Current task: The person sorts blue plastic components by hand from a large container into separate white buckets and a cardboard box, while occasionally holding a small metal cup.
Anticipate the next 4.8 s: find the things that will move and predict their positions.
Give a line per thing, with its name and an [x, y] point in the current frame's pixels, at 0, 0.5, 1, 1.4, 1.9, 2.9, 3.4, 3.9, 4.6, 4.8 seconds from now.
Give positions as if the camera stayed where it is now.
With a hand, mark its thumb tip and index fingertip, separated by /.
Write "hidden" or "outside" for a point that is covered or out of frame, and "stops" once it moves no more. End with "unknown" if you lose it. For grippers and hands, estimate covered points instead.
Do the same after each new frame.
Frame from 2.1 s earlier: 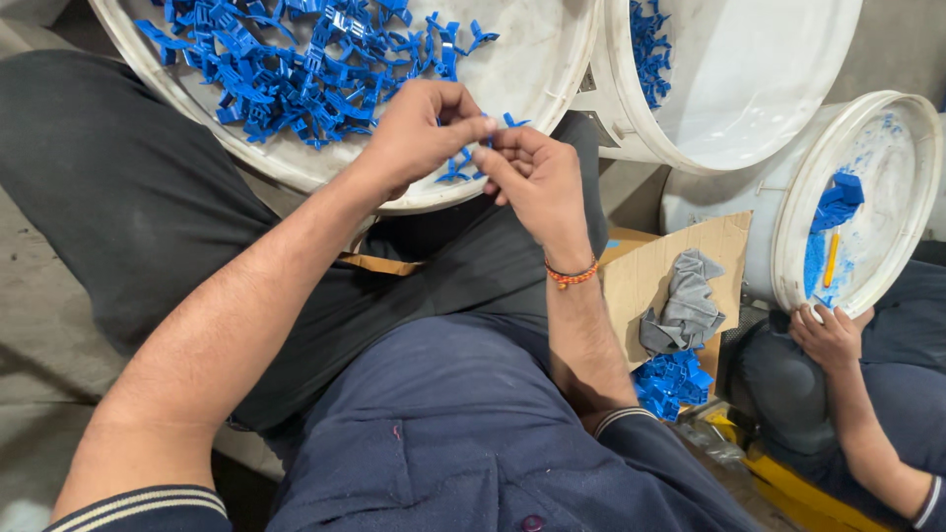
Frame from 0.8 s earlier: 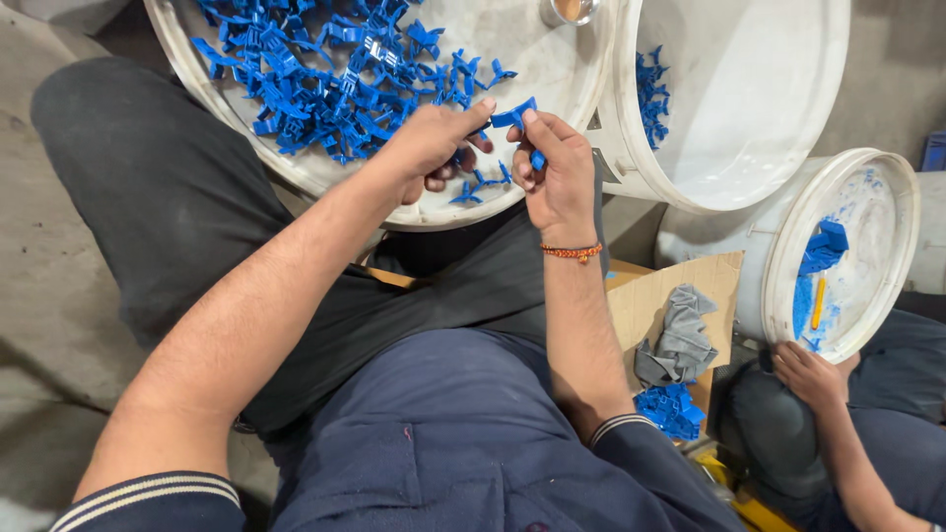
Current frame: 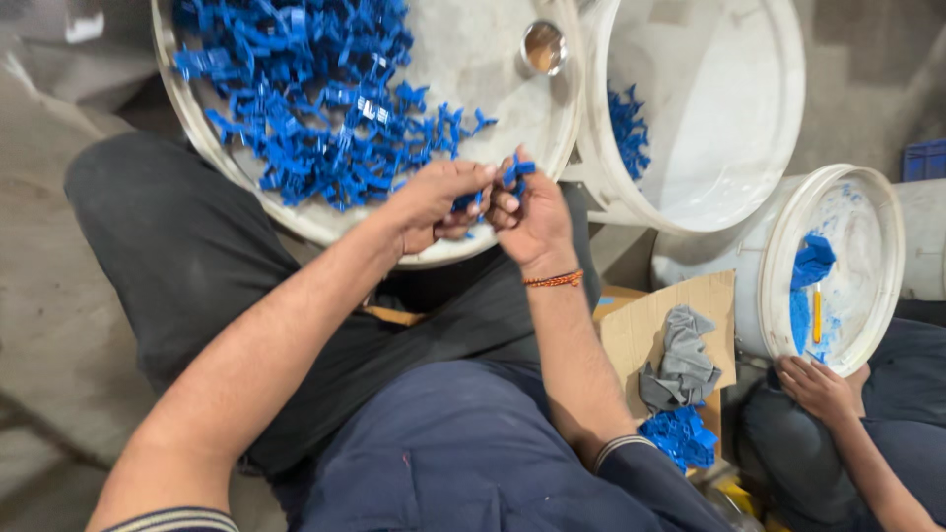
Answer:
handful of blue plastic clips: [516, 173] [524, 163] hidden hidden hidden [510, 247] stops
bunch of blue plastic scraps: [466, 201] [436, 183] [439, 181] hidden hidden [408, 220] [409, 223] hidden hidden hidden
left hand: [491, 168]/[478, 198] [455, 146]/[445, 172] [459, 146]/[456, 162] [479, 167]/[463, 199] [484, 198]/[474, 220] [434, 196]/[435, 205] [436, 197]/[440, 201] [476, 224]/[468, 230] [483, 222]/[474, 224] [483, 224]/[477, 226]
right hand: [530, 151]/[513, 169] [516, 130]/[516, 125] [493, 167]/[498, 150] [493, 211]/[500, 199] [493, 212]/[500, 197] [517, 215]/[500, 218] stops

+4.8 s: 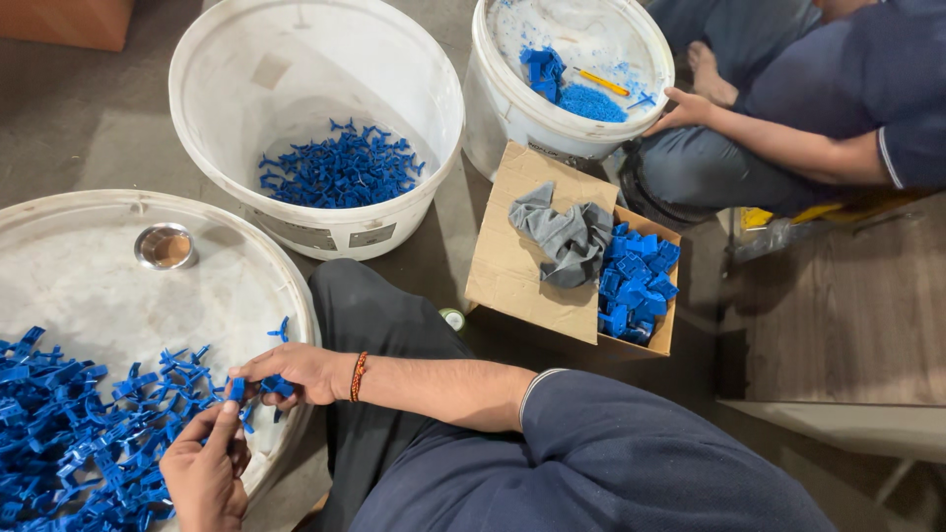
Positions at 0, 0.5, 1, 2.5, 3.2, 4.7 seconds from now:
handful of blue plastic clips: [273, 386] [274, 369] hidden [256, 409] [254, 410] [265, 402]
left hand: [230, 407]/[235, 409] [223, 410]/[226, 408] [259, 428]/[228, 422] [197, 417]/[209, 407] [186, 419]/[195, 430] [195, 428]/[184, 426]
right hand: [234, 371]/[238, 389] [247, 335]/[265, 367] [259, 396]/[262, 373] [215, 413]/[227, 417] [215, 401]/[218, 407] [226, 388]/[229, 404]

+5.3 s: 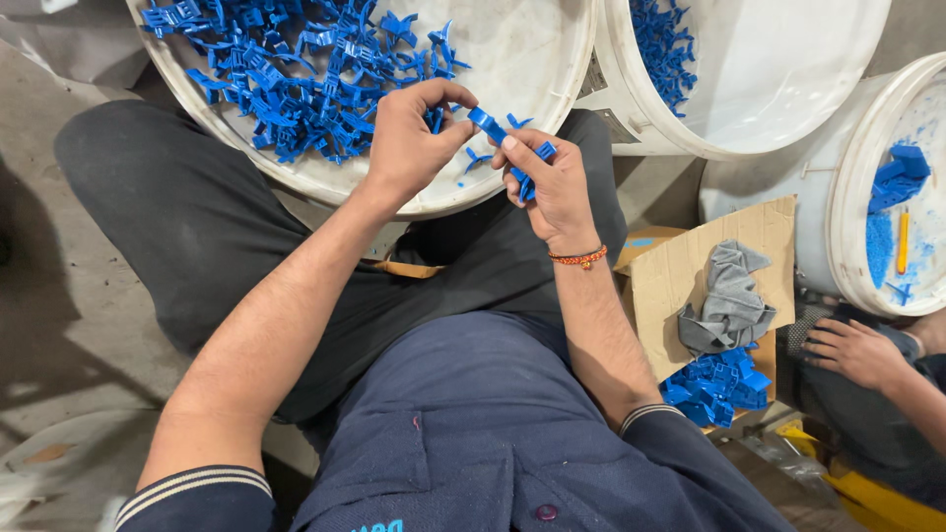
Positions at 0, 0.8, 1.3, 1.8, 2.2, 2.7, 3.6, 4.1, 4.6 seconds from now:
handful of blue plastic clips: [528, 171] [543, 173] [526, 170] [519, 171] [514, 174] [500, 180] [552, 168] [778, 59] hidden
bunch of blue plastic scraps: [433, 118] [456, 133] [470, 142] [462, 133] [454, 125] [445, 116] [428, 112] [419, 110] [374, 84]
left hand: [472, 123]/[472, 104] [474, 160]/[468, 152] [506, 143]/[501, 135] [475, 81]/[479, 112] [492, 96]/[492, 116] [485, 106]/[476, 122] [520, 173]/[509, 169] [431, 68]/[443, 86] [377, 29]/[395, 41]
right hand: [512, 141]/[498, 141] [547, 130]/[542, 136] [521, 131]/[509, 132] [517, 137]/[493, 135] [510, 135]/[483, 135] [485, 144]/[472, 154] [563, 137]/[543, 137] [887, 25]/[810, 39] [506, 104]/[507, 94]

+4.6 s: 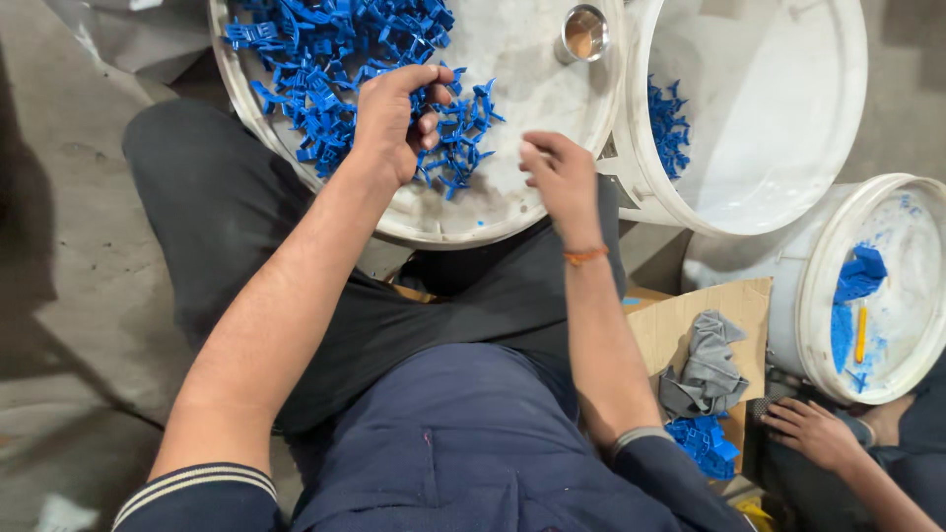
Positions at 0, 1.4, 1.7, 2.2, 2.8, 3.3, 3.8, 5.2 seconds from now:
handful of blue plastic clips: hidden [503, 172] [500, 171] [494, 164] [532, 168] [531, 216] [529, 172] [530, 137]
bunch of blue plastic scraps: [420, 111] hidden hidden hidden hidden [444, 120] hidden [457, 128]
left hand: [432, 67]/[444, 79] [509, 140]/[508, 148] [505, 132]/[505, 135] [509, 146]/[493, 161] [518, 183]/[505, 180] [463, 92]/[471, 98] [490, 126]/[488, 145] [474, 69]/[475, 113]
right hand: [524, 146]/[525, 139] [512, 164]/[501, 169] [520, 163]/[485, 167] [490, 184]/[485, 187] [550, 149]/[539, 162] [517, 163]/[512, 173] [532, 144]/[527, 152] [498, 128]/[507, 114]

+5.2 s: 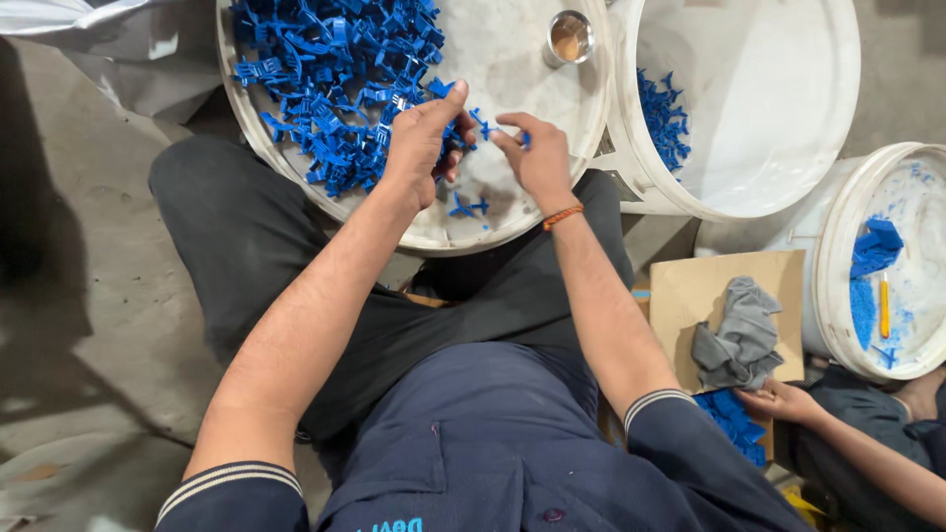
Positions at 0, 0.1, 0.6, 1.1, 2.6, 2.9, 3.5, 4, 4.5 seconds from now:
handful of blue plastic clips: [525, 140] [511, 136] [516, 142] [522, 151] [539, 220] [539, 221] [570, 221] [730, 108] hidden
bunch of blue plastic scraps: [449, 142] [448, 143] [442, 145] [448, 146] [455, 168] [360, 79] hidden hidden hidden
left hand: [460, 84]/[465, 125] [462, 89]/[462, 128] [455, 99]/[456, 127] [460, 101]/[467, 128] [474, 134]/[477, 144] [373, 33]/[375, 43] [378, 65]/[375, 71] [434, 103]/[427, 107] [462, 111]/[455, 111]
right hand: [492, 135]/[500, 120] [482, 139]/[490, 111] [475, 136]/[487, 130] [488, 137]/[486, 125] [536, 167]/[520, 181] [541, 174]/[526, 191] [593, 173]/[570, 191] [843, 139]/[758, 125] [581, 114]/[588, 112]

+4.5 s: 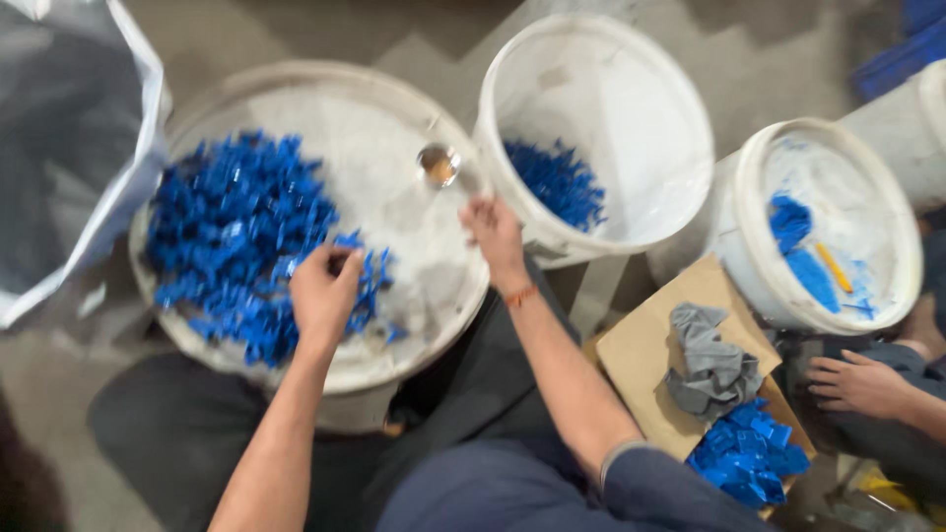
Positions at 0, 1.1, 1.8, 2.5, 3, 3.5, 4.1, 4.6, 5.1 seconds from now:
small metal cup: [438, 166] [442, 164] [663, 317] outside hidden hidden hidden hidden hidden
left hand: [357, 254]/[353, 255] [357, 241]/[354, 247] [366, 249]/[357, 254] [373, 263]/[362, 262] [374, 266]/[363, 265] stops
right hand: [463, 213]/[470, 208] [419, 180]/[452, 147] [729, 444]/[625, 226] outside outside unknown

